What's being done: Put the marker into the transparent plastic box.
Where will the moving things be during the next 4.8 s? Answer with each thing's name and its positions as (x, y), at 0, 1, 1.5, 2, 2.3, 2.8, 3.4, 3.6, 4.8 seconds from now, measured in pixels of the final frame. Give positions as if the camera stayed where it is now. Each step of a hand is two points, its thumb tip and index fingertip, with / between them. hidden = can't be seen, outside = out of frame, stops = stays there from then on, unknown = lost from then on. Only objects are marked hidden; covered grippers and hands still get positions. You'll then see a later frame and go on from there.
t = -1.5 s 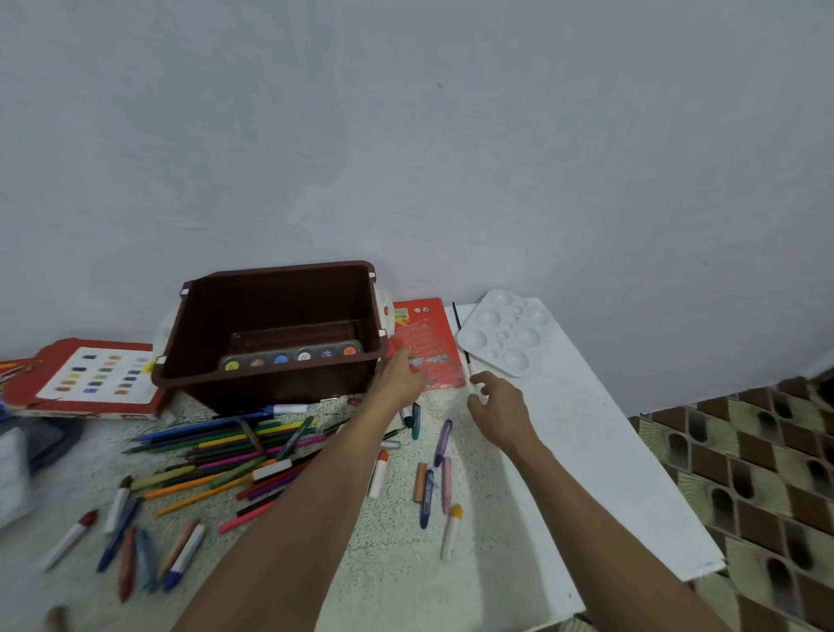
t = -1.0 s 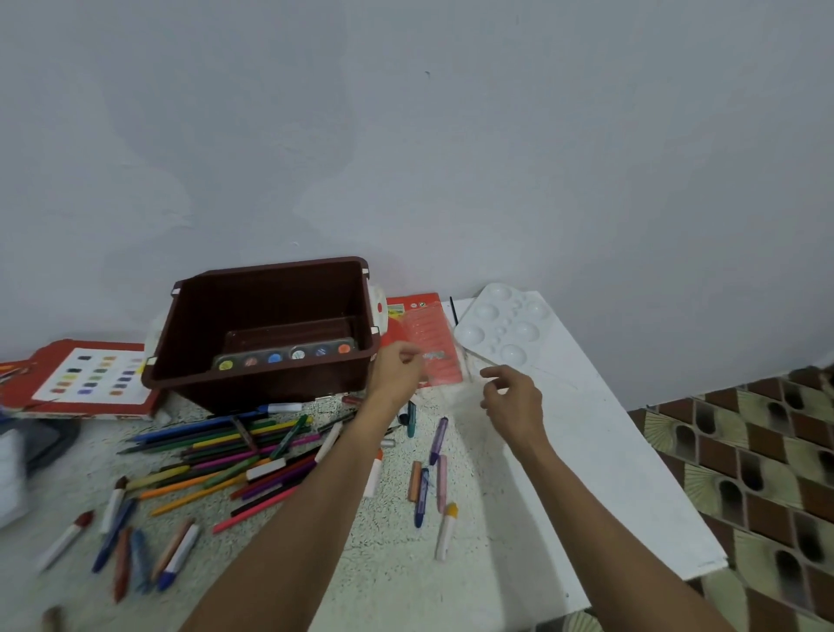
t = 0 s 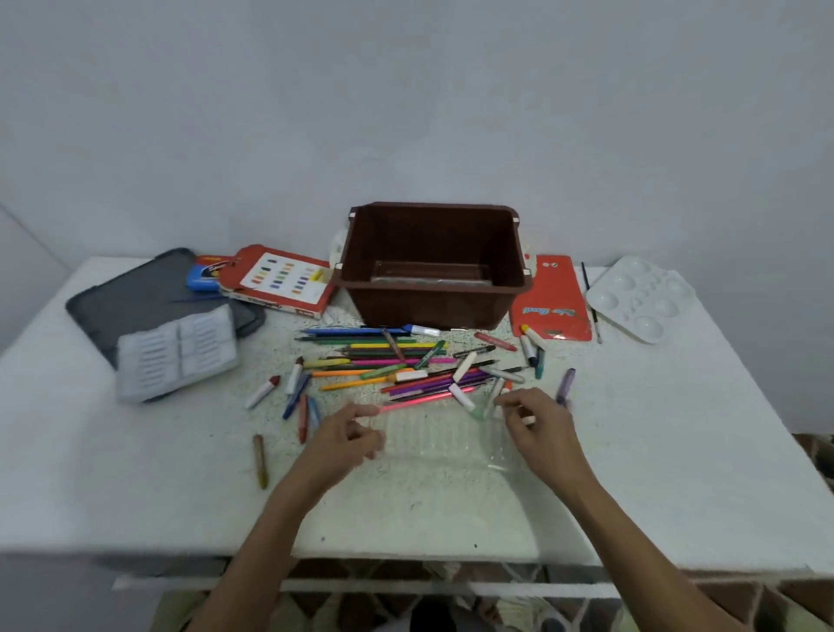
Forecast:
transparent plastic marker tray: (440, 437) (412, 400) (438, 419) (433, 449) (412, 455) (439, 475) (433, 455) stops
left hand: (381, 435)/(382, 419) (434, 453)/(416, 358) (438, 468)/(434, 371) (424, 457)/(424, 402) (402, 425)/(402, 426) (413, 419)/(398, 370) (379, 440)/(390, 415) (379, 437)/(386, 409) (419, 485)/(418, 440)
right hand: (510, 410)/(495, 404) (470, 421)/(460, 422) (491, 385)/(459, 398) (476, 420)/(464, 420) (471, 422)/(466, 417) (456, 441)/(443, 412) (488, 438)/(486, 426) (489, 434)/(486, 424) (573, 421)/(573, 430)

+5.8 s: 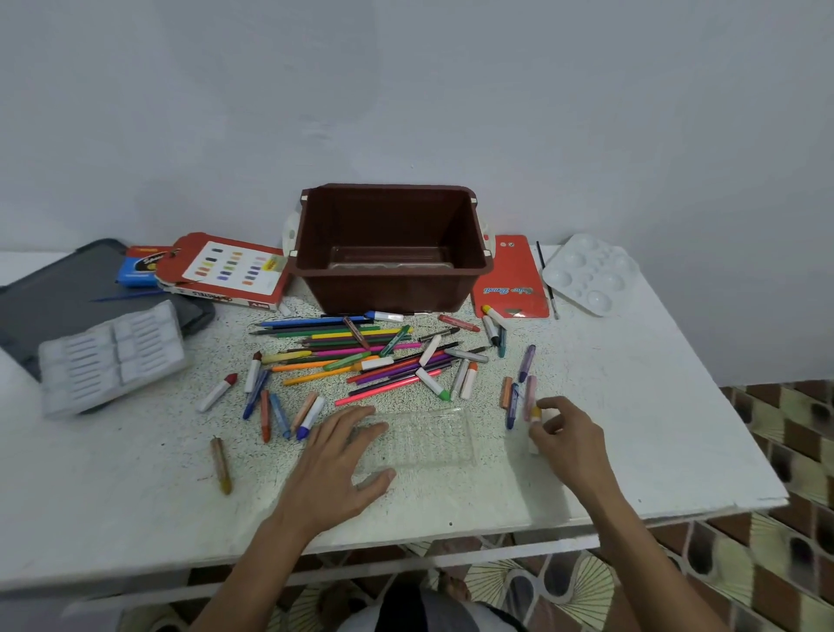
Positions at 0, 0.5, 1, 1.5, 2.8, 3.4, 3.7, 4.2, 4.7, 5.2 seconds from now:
white marker with amber cap: (534, 430) (466, 429) (459, 436) stops
white marker with red-orange cap: (469, 381) (469, 381) (469, 381) (469, 381) (451, 425) (450, 430) stops
white marker with green cap: (433, 384) (433, 384) (433, 384) (433, 384) (433, 384) (433, 384) (433, 384) (433, 384) (438, 390) (441, 409)
right hand: (533, 420)/(533, 405) (468, 421)/(463, 403) (465, 430)/(454, 413) (479, 390)/(476, 390) (450, 422)/(444, 402) (452, 429)/(445, 425) (450, 413)/(451, 418) (437, 387)/(443, 393) (447, 395)/(444, 386) (450, 402)/(451, 390)

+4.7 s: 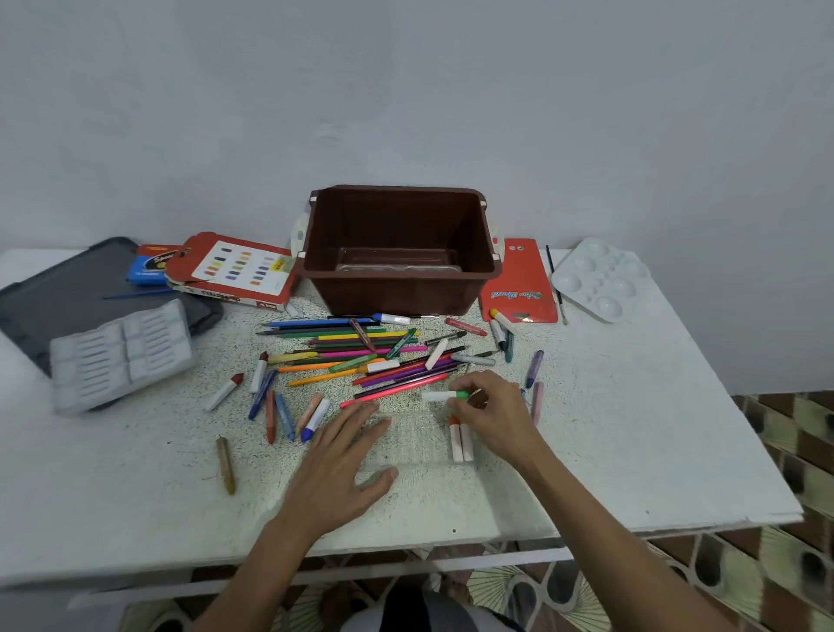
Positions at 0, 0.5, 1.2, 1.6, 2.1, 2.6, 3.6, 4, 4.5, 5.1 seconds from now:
white marker with green cap: (444, 395) (447, 414) (447, 440) stops
white marker with yellow cap: (502, 319) (502, 319) (502, 319) (502, 319) (502, 319) (502, 319) (500, 318) (497, 323) (441, 414) (435, 436)
right hand: (453, 400)/(450, 391) (456, 407)/(457, 395) (450, 422)/(441, 418) (450, 428)/(444, 428) (460, 411)/(452, 407) (510, 341)/(505, 338) (514, 326)/(510, 320) (495, 334)/(500, 307) (442, 414)/(438, 395) (437, 431)/(436, 428)

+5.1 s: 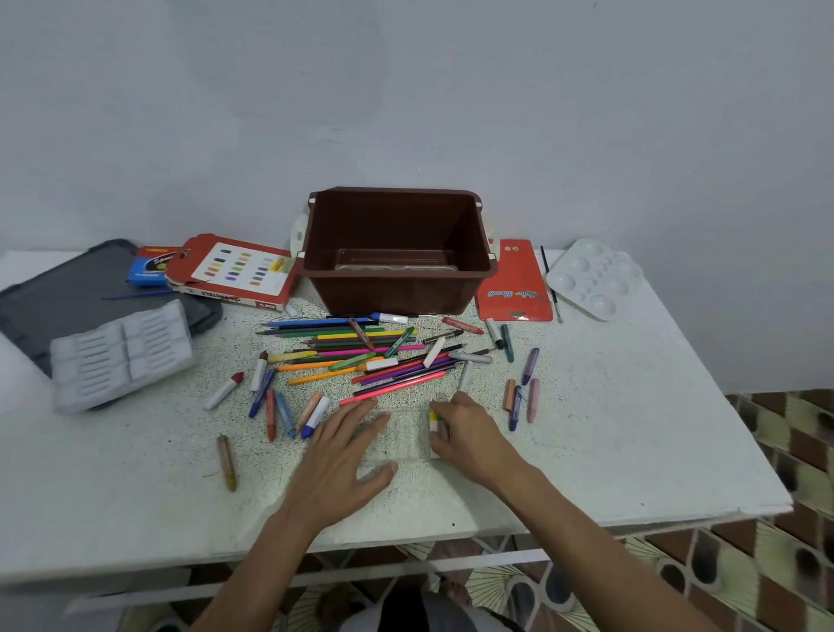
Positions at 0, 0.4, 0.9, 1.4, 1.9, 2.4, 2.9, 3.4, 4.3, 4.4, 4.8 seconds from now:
white marker with pale peach cap: (434, 351) (434, 351) (434, 351) (434, 351) (432, 345) (424, 416) (420, 434) stops
left hand: (393, 461)/(386, 412) (393, 461)/(386, 412) (393, 461)/(387, 415) (393, 461)/(387, 416) (394, 460)/(387, 415) (394, 460)/(386, 415) (394, 459)/(387, 412) (394, 459)/(387, 413) (394, 460)/(388, 413) (394, 461)/(388, 413) (377, 426)/(374, 406)
right hand: (435, 427)/(435, 424) (435, 427)/(434, 421) (428, 412)/(436, 413) (425, 335)/(437, 337) (429, 335)/(431, 325) (418, 402)/(423, 395) (415, 421)/(423, 423) (419, 421)/(423, 424) (428, 443)/(428, 420) (429, 444)/(429, 423) (429, 457)/(435, 423)

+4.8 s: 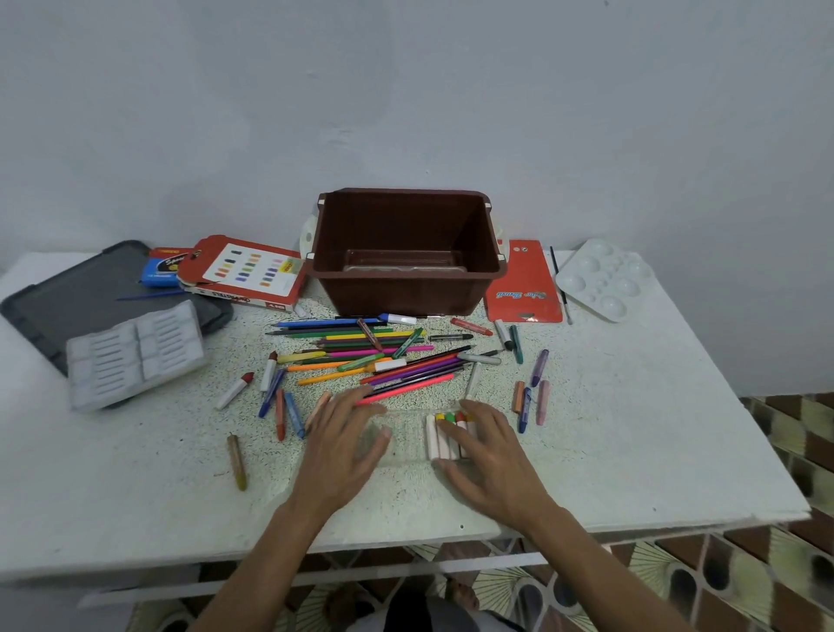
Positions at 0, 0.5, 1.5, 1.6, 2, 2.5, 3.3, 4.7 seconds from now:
white marker with ochre cap: (387, 365) (390, 365) (417, 435) stops
white marker with blue cap: (324, 417) (324, 417) (324, 417) (324, 417) (324, 417) (324, 417) hidden (409, 434)
left hand: (386, 427)/(383, 407) (379, 377)/(377, 362) (411, 427)/(416, 409) (414, 427)/(422, 405) (420, 428)/(424, 399) (422, 437)/(424, 409) (308, 441)/(325, 420) (412, 423)/(410, 409)

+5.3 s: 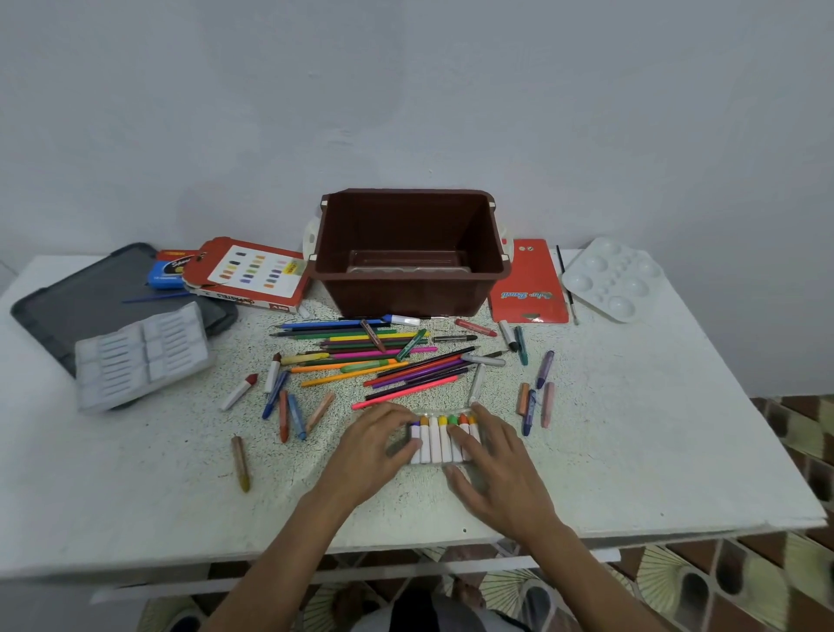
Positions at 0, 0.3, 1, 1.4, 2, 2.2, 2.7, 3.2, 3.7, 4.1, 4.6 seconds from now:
white marker with black cap: (508, 336) (508, 336) (508, 336) (506, 335) (485, 334) (455, 376) (404, 434) stops
left hand: (417, 438)/(418, 417) (418, 445)/(417, 423) (398, 461)/(393, 417) (401, 469)/(397, 419) (388, 449)/(385, 428) (380, 441)/(383, 424) (378, 444)/(382, 422) (377, 443)/(381, 421) (378, 442)/(381, 421) (377, 441)/(384, 422) (308, 383)/(310, 369)
right hand: (450, 466)/(455, 428) (450, 464)/(456, 427) (505, 354)/(508, 352) (515, 345)/(521, 344) (504, 340)/(500, 331) (473, 371)/(463, 360) (415, 410)/(396, 410) (408, 429)/(398, 418) (401, 440)/(398, 435) (400, 445)/(397, 436) (430, 448)/(429, 425)

